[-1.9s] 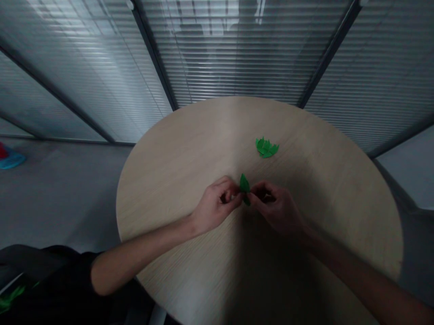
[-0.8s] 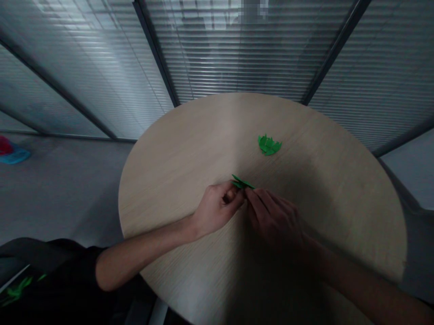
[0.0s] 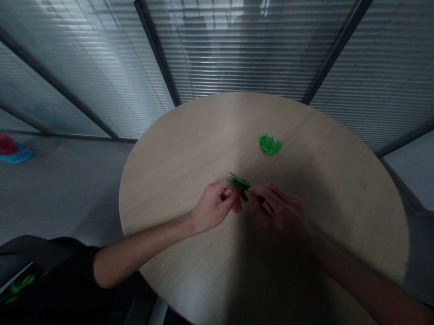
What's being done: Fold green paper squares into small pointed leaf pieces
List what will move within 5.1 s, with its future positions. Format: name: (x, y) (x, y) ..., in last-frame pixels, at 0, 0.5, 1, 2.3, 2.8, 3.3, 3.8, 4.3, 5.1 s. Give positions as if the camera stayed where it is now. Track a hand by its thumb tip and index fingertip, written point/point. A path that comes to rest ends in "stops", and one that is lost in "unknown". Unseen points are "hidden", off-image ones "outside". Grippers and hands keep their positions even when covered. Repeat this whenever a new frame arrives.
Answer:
green folded paper leaf piece: (239, 181) (244, 190) (243, 194) (247, 196) (247, 194) stops
left hand: (240, 189)/(243, 201) (240, 200)/(236, 209) (240, 202)/(235, 205) (239, 204)/(241, 199) (240, 202)/(235, 204) (242, 199)/(236, 204) (242, 196)/(240, 198) (243, 196)/(241, 198) (245, 199)/(238, 202)
right hand: (252, 198)/(246, 193) (254, 188)/(244, 188) (249, 196)/(245, 197) stops

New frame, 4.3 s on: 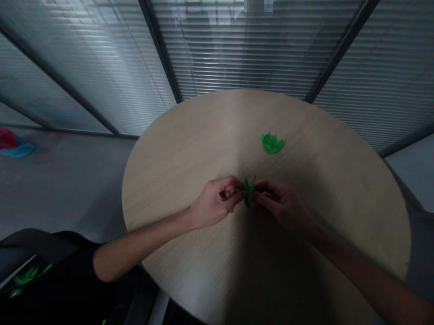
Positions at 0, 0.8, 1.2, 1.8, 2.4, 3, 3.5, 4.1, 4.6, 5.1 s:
green folded paper leaf piece: (250, 192) (250, 190) (249, 189) (249, 192) (250, 193) (249, 188) (248, 188) (248, 184) stops
left hand: (246, 193)/(244, 196) (248, 197)/(241, 199) (246, 197)/(239, 201) (244, 203)/(244, 202) (245, 202)/(246, 200) (246, 197)/(239, 204) (246, 198)/(239, 204) (245, 194)/(244, 200) (248, 198)/(246, 202) (249, 191)/(250, 199)
right hand: (251, 194)/(247, 195) (250, 195)/(250, 197) (252, 197)/(254, 199) (254, 198)/(253, 200) (256, 198)/(252, 199) (254, 194)/(253, 196) (254, 195)/(253, 197) (254, 197)/(250, 194) (254, 194)/(260, 190) (257, 195)/(258, 196)

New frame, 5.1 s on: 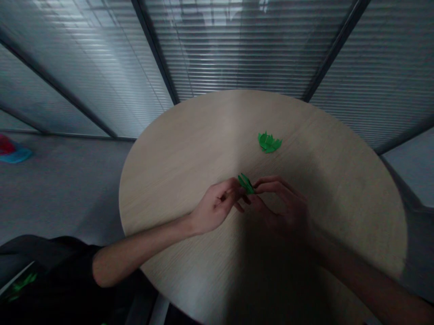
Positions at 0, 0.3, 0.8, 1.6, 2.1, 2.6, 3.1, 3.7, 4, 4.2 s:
green folded paper leaf piece: (247, 185) (247, 186) (249, 191) (248, 196) (249, 192) (248, 196) stops
left hand: (245, 191)/(247, 199) (244, 190)/(246, 197) (245, 192)/(243, 199) (248, 191)/(242, 202) (246, 194)/(242, 201) (248, 193)/(243, 205) (249, 192)/(245, 205) (249, 191)/(247, 207) (250, 192)/(249, 208) (250, 194)/(251, 207)
right hand: (253, 194)/(254, 195) (252, 194)/(257, 192) (251, 192)/(255, 186) (249, 192)/(251, 200) (249, 192)/(253, 201) (247, 194)/(247, 203) (248, 193)/(249, 203) stops

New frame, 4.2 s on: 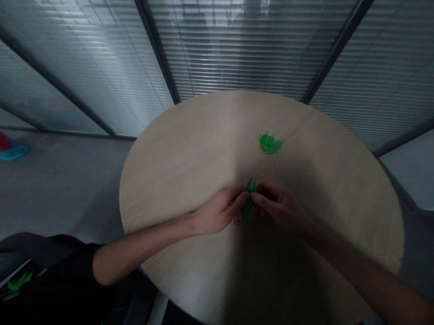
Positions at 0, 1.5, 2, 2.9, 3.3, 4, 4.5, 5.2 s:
green folded paper leaf piece: (249, 197) (243, 187) (247, 184) (247, 184) (248, 189) (250, 186) (252, 182) (248, 185)
left hand: (251, 194)/(252, 206) (248, 192)/(240, 196) (245, 192)/(241, 178) (244, 194)/(242, 193) (238, 206)/(245, 203) (241, 206)/(250, 200) (240, 204)/(249, 199) (244, 192)/(243, 194)
right hand: (249, 194)/(251, 200) (247, 194)/(247, 199) (248, 191)/(246, 197) (247, 192)/(245, 197) (248, 193)/(245, 197) (249, 191)/(242, 193) (253, 187)/(246, 188) (250, 189)/(247, 192)

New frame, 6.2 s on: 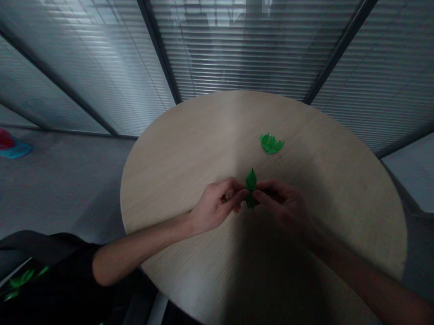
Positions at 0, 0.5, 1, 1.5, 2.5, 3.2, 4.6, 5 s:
green folded paper leaf piece: (251, 189) (250, 191) (251, 190) (250, 190) (248, 189) (251, 194) (251, 193) (247, 198)
left hand: (247, 192)/(244, 197) (248, 193)/(242, 198) (250, 194)/(244, 197) (248, 193)/(242, 197) (246, 196)/(248, 189) (248, 198)/(251, 191) (250, 199)/(248, 189) (249, 193)/(241, 190)
right hand: (253, 192)/(251, 192) (251, 193)/(249, 196) (252, 191)/(251, 196) (251, 193)/(249, 197) (251, 194)/(246, 198) (254, 195)/(249, 199) (253, 193)/(250, 192) (250, 199)/(241, 195)

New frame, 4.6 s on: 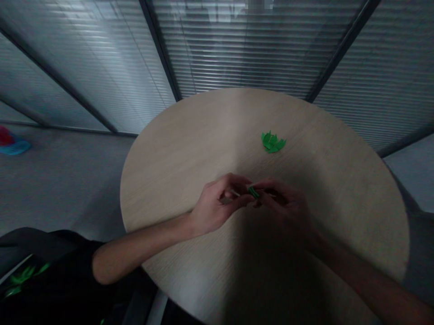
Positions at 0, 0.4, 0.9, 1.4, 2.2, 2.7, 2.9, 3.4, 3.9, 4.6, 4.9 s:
green folded paper leaf piece: (253, 192) (248, 197) (253, 195) (251, 197) (250, 194) (251, 197) (253, 201) stops
left hand: (251, 198)/(250, 188) (251, 192)/(243, 189) (245, 193)/(251, 188) (248, 195)/(245, 198) (250, 194)/(246, 193) (248, 195)/(247, 195) (246, 197)/(250, 197) (250, 206)/(254, 197) (247, 196)/(247, 194) (247, 195)/(251, 197) (248, 199)/(255, 201)
right hand: (255, 192)/(252, 191) (252, 198)/(243, 194) (255, 195)/(248, 192) (253, 196)/(248, 200) (252, 194)/(248, 201) (251, 195)/(248, 202) (252, 194)/(251, 201) (252, 194)/(248, 197) (253, 194)/(248, 198) (252, 194)/(249, 200) (255, 195)/(250, 202)

